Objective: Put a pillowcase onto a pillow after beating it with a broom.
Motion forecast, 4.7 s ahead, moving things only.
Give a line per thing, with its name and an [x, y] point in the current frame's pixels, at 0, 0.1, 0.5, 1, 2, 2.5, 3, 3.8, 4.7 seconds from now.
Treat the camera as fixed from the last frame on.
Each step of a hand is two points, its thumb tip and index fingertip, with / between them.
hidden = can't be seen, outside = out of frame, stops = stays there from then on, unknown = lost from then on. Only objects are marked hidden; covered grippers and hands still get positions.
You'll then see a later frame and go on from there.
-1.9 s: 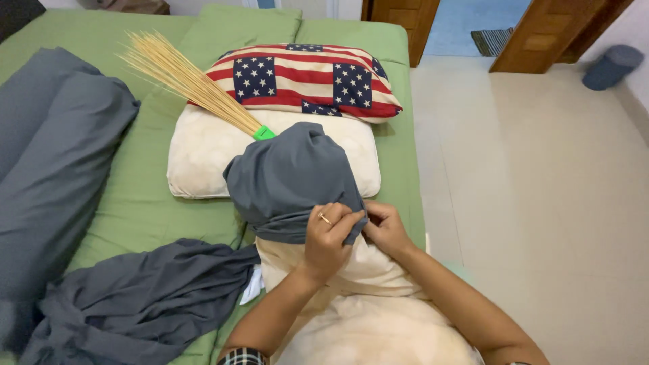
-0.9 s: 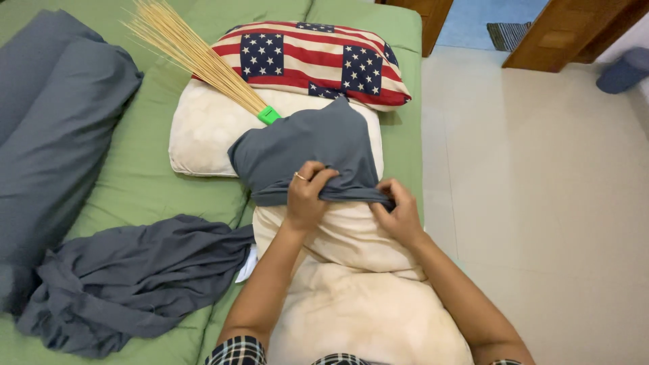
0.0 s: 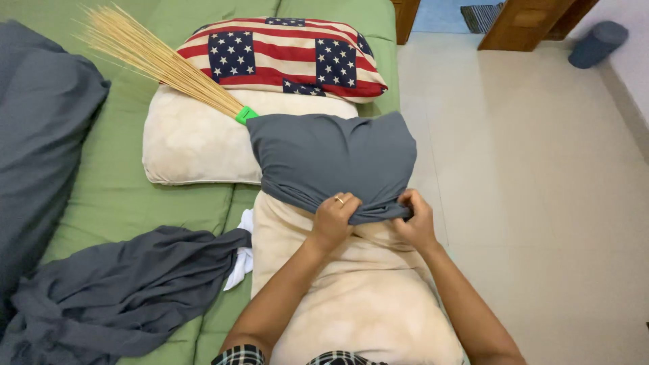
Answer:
cream pillow: [350, 274] [350, 279] [353, 277] [357, 278] [341, 267] [342, 273] [338, 279] [341, 267] [307, 220]
grey pillowcase: [335, 162] [332, 170] [335, 165] [341, 169] [336, 166] [338, 172] [342, 174] [339, 179] [284, 61]
left hand: [351, 213]/[356, 206] [355, 223]/[355, 216] [371, 217]/[366, 198] [364, 226]/[372, 216] [269, 199]/[269, 191] [270, 206]/[268, 199] [289, 206]/[292, 193] [269, 219]/[268, 208] [269, 109]/[256, 83]
right hand: [397, 214]/[399, 206] [397, 205]/[398, 191] [398, 223]/[383, 212] [402, 208]/[405, 190] [399, 196]/[409, 175] [407, 219]/[402, 195] [338, 223]/[338, 213] [400, 229]/[395, 218] [346, 237]/[347, 195]

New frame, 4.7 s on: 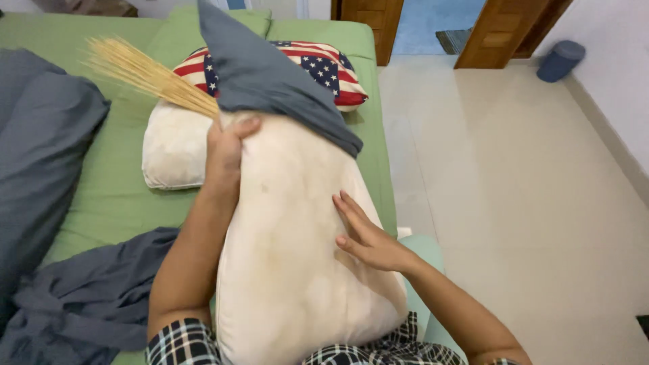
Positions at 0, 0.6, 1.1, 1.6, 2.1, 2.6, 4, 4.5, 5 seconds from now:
cream pillow: [299, 223] [314, 219] [320, 219] [312, 254] [305, 269] [312, 279] [319, 275] [321, 285] [318, 275]
grey pillowcase: [272, 81] [285, 115] [298, 128] [292, 148] [303, 163] [293, 174] [299, 171] [309, 176] [305, 169]
left hand: [259, 122]/[247, 101] [349, 158]/[346, 137] [277, 158]/[276, 150] [275, 227]/[272, 213] [233, 223]/[236, 209] [231, 269]/[232, 257] [254, 242]/[248, 234] [248, 247]/[250, 232] [253, 256]/[244, 247]
right hand: [336, 236]/[335, 200] [385, 193]/[368, 197] [372, 203]/[387, 182] [337, 192]/[333, 186] [336, 224]/[344, 216] [360, 209]/[356, 200] [371, 195]/[368, 189] [377, 238]/[379, 227] [371, 237]/[378, 219]

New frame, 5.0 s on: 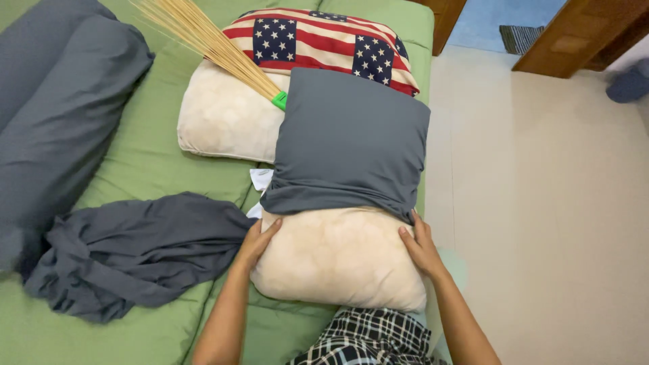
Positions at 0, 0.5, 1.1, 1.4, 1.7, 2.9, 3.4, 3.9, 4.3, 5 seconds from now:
cream pillow: [340, 253] [381, 225] [371, 252] [389, 259] [384, 282] [377, 276] [369, 308] [366, 313] [377, 291] [401, 253]
grey pillowcase: [350, 144] [427, 63] [421, 154] [432, 157] [430, 175] [407, 169] [389, 195] [389, 201] [405, 177] [408, 141]
left hand: [281, 221]/[273, 209] [410, 245]/[422, 190] [431, 251]/[440, 238] [383, 170]/[385, 155] [377, 204]/[372, 196] [336, 206]/[326, 206] [295, 252]/[293, 236] [288, 254]/[288, 238] [320, 224]/[332, 207] [375, 180]/[364, 167]
right hand: [402, 229]/[413, 211] [400, 227]/[393, 210] [471, 245]/[469, 240] [450, 222]/[458, 213] [439, 241]/[441, 251] [463, 232]/[466, 230] [441, 274]/[446, 269] [451, 290]/[455, 282] [477, 239]/[469, 234] [375, 316]/[393, 273]

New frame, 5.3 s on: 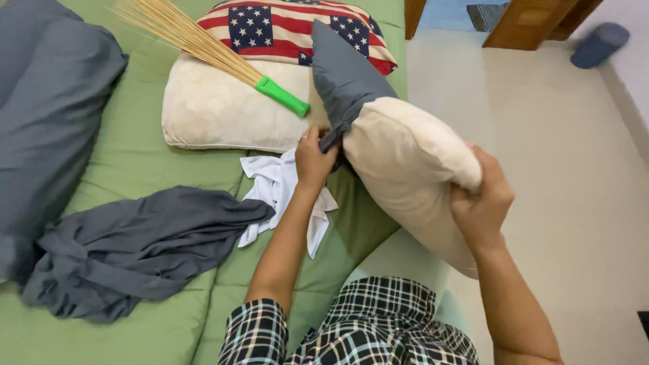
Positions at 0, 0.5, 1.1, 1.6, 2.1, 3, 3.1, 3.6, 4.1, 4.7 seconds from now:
cream pillow: [411, 167] [456, 145] [446, 174] [389, 202] [371, 213] [351, 242] [354, 243] [355, 250] [358, 198] [366, 118]
grey pillowcase: [343, 81] [363, 101] [354, 116] [362, 110] [349, 123] [346, 132] [351, 132] [359, 143] [369, 110] [379, 176]
left hand: [337, 142]/[327, 133] [385, 185]/[383, 170] [323, 167]/[349, 171] [351, 190]/[344, 172] [305, 205]/[304, 207] [300, 234]/[281, 230] [301, 235]/[284, 230] [357, 301]/[365, 245] [345, 219]/[358, 197] [350, 93]/[347, 55]
right hand: [459, 173]/[470, 146] [522, 114]/[533, 86] [492, 169]/[508, 142] [374, 252]/[369, 227] [314, 222]/[311, 209] [404, 201]/[406, 190] [394, 203]/[396, 192] [400, 225]/[406, 221] [427, 174]/[429, 172] [405, 159]/[398, 149]

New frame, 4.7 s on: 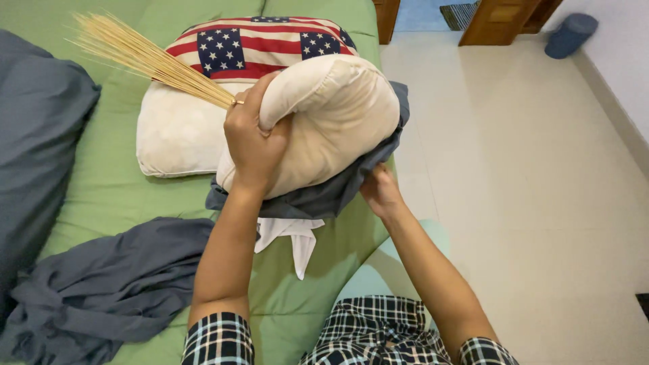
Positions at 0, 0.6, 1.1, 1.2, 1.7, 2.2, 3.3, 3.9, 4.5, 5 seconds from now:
cream pillow: [319, 127] [319, 115] [324, 128] [326, 122] [320, 126] [321, 195] [359, 220] [359, 217] [362, 214] [342, 231]
grey pillowcase: [340, 182] [337, 173] [339, 164] [341, 162] [283, 128] [323, 156] [330, 171] [323, 173] [325, 172] [318, 173]
left hand: [290, 106]/[278, 71] [284, 95]/[268, 66] [309, 133]/[306, 129] [328, 166]/[322, 147] [341, 154]/[355, 131] [354, 210]/[358, 199] [314, 224]/[304, 228] [286, 289]/[286, 287] [298, 278]/[301, 272] [275, 274]/[257, 250]
right hand: [370, 162]/[363, 153] [354, 167]/[350, 157] [371, 172]/[382, 161] [373, 167]/[386, 160] [377, 132]/[400, 114] [377, 207]/[373, 202] [365, 241]/[382, 232] [337, 227]/[346, 237] [337, 228]/[350, 237] [306, 255]/[318, 252]

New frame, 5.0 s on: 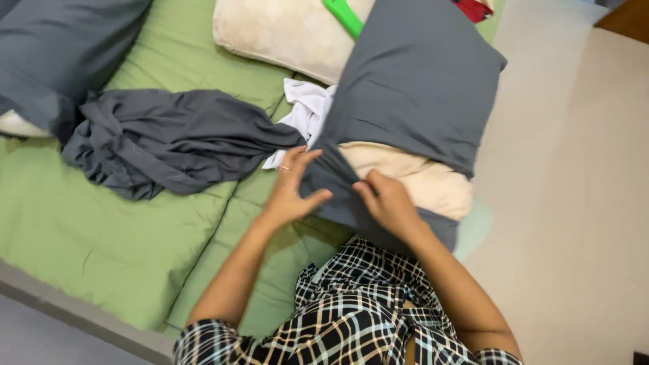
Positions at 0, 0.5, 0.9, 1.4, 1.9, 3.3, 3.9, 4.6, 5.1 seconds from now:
cream pillow: [406, 176] [368, 168] [376, 191] [341, 148] [352, 171] [442, 154] [453, 152] [415, 175] [419, 172]
grey pillowcase: [408, 106] [387, 102] [395, 120] [345, 80] [350, 89] [385, 71] [383, 73] [364, 90] [357, 86]
left hand: [325, 190]/[315, 161] [309, 148]/[302, 147] [318, 159]/[307, 163] [241, 147]/[251, 167] [277, 150]/[273, 155] [438, 201]/[466, 200] [459, 192]/[471, 192] [442, 206]/[449, 195] [463, 194]/[468, 185]
right hand: [359, 186]/[371, 188] [451, 183]/[459, 177] [433, 177]/[449, 165] [453, 134]/[429, 111] [410, 205]/[394, 201] [464, 192]/[479, 211] [491, 190]/[486, 196] [455, 188]/[459, 202] [481, 204]/[476, 217]

